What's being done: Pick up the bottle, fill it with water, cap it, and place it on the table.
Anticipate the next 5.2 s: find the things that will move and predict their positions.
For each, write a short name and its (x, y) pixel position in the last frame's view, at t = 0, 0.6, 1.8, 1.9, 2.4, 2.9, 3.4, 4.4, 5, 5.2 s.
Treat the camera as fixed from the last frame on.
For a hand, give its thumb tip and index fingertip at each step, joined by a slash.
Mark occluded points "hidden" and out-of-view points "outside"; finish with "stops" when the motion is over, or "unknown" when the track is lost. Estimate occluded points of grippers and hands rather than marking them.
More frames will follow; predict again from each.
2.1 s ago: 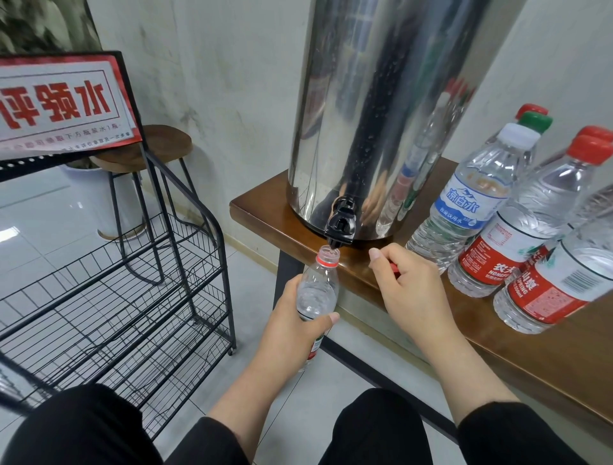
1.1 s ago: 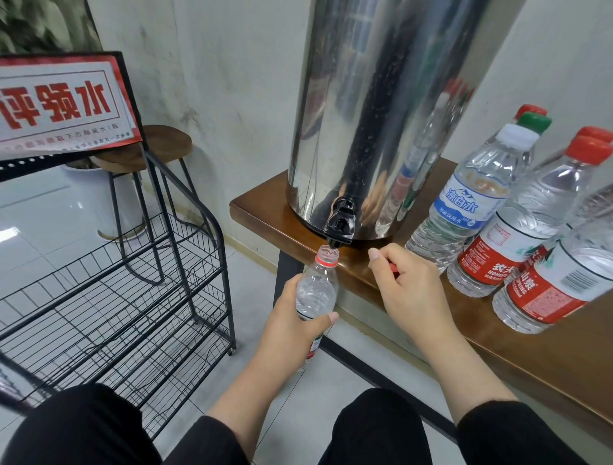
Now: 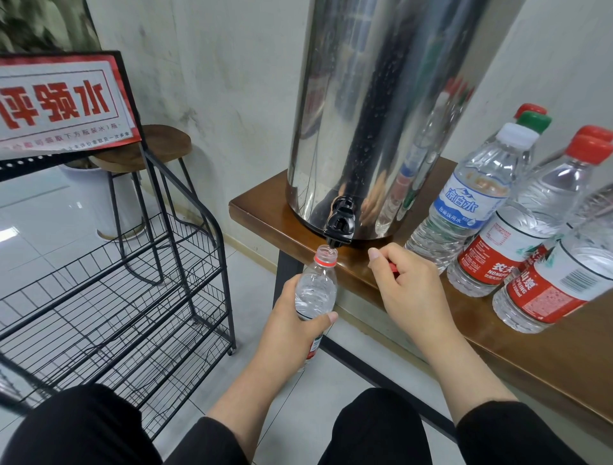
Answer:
clear water bottle with red and white label: (311, 308) (312, 308) (311, 308) (312, 308) (314, 310) (314, 309) (314, 309) (313, 309) (315, 310) (315, 321)
red bottle cap: (394, 268) (393, 267) (394, 267) (394, 267) (398, 236) (370, 234) (367, 235) (380, 210) (401, 249) (377, 284)
black dispenser tap lever: (340, 226) (340, 226) (340, 226) (340, 226) (340, 226) (340, 222) (340, 224) (345, 207) (353, 191) (353, 191)
left hand: (334, 311)/(313, 275) (334, 312)/(313, 275) (334, 312)/(314, 275) (333, 313)/(314, 275) (335, 315)/(314, 277) (336, 315)/(314, 276) (335, 315)/(313, 276) (336, 314)/(313, 276) (336, 319)/(317, 281) (338, 332)/(319, 289)
right hand: (371, 253)/(371, 272) (373, 253)/(371, 272) (371, 253)/(369, 266) (370, 255)/(367, 264) (366, 213)/(347, 205) (331, 236)/(338, 238) (330, 240)/(340, 232) (343, 198)/(350, 210) (408, 245)/(380, 237) (361, 282)/(356, 260)

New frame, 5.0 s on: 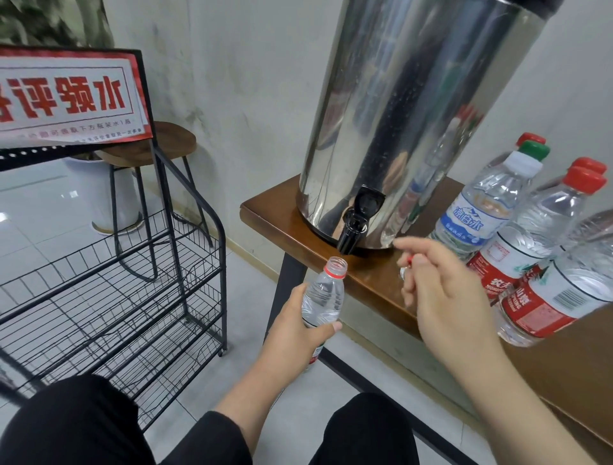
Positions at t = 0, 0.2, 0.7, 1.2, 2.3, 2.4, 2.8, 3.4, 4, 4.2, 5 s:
clear water bottle with red and white label: (319, 314) (320, 324) (261, 332) (223, 321) (282, 355) (287, 340) (294, 343) (457, 345) outside outside outside
red bottle cap: (409, 260) (384, 291) (277, 278) (231, 262) (309, 267) (316, 267) (328, 260) (564, 254) outside outside outside
left hand: (340, 323)/(323, 286) (341, 336)/(325, 294) (282, 355)/(262, 297) (240, 342)/(222, 287) (308, 368)/(301, 308) (318, 361)/(301, 293) (327, 358)/(313, 292) (512, 389)/(513, 305) outside outside outside
right hand: (416, 256)/(391, 248) (369, 289)/(365, 268) (264, 289)/(252, 260) (218, 273)/(214, 246) (301, 264)/(284, 260) (302, 266)/(291, 264) (319, 258)/(301, 262) (611, 252)/(535, 246) outside outside outside

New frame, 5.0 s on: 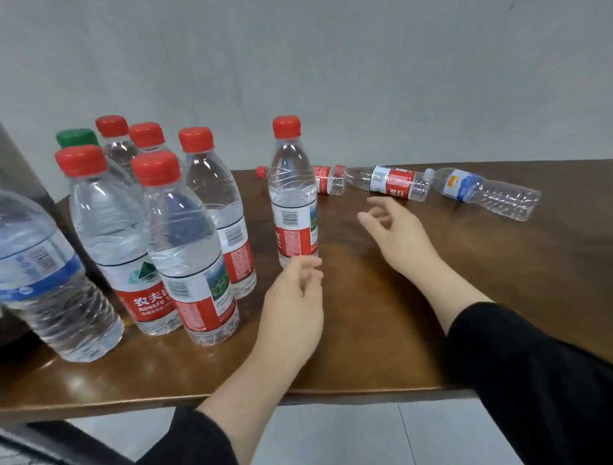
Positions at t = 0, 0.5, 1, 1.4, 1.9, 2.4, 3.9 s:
clear water bottle with red and white label: (388, 181) (387, 181) (399, 182) (409, 242) outside outside outside
red bottle cap: (340, 173) (340, 173) (367, 157) (385, 133) (181, 400) hidden outside
left hand: (312, 273)/(321, 258) (357, 252)/(360, 238) (356, 254)/(359, 246) (402, 269)/(381, 241) outside/(154, 450) outside outside
right hand: (360, 213)/(368, 199) (396, 200)/(411, 169) (400, 199)/(426, 191) (426, 290)/(433, 257) (149, 374)/(172, 355) outside outside

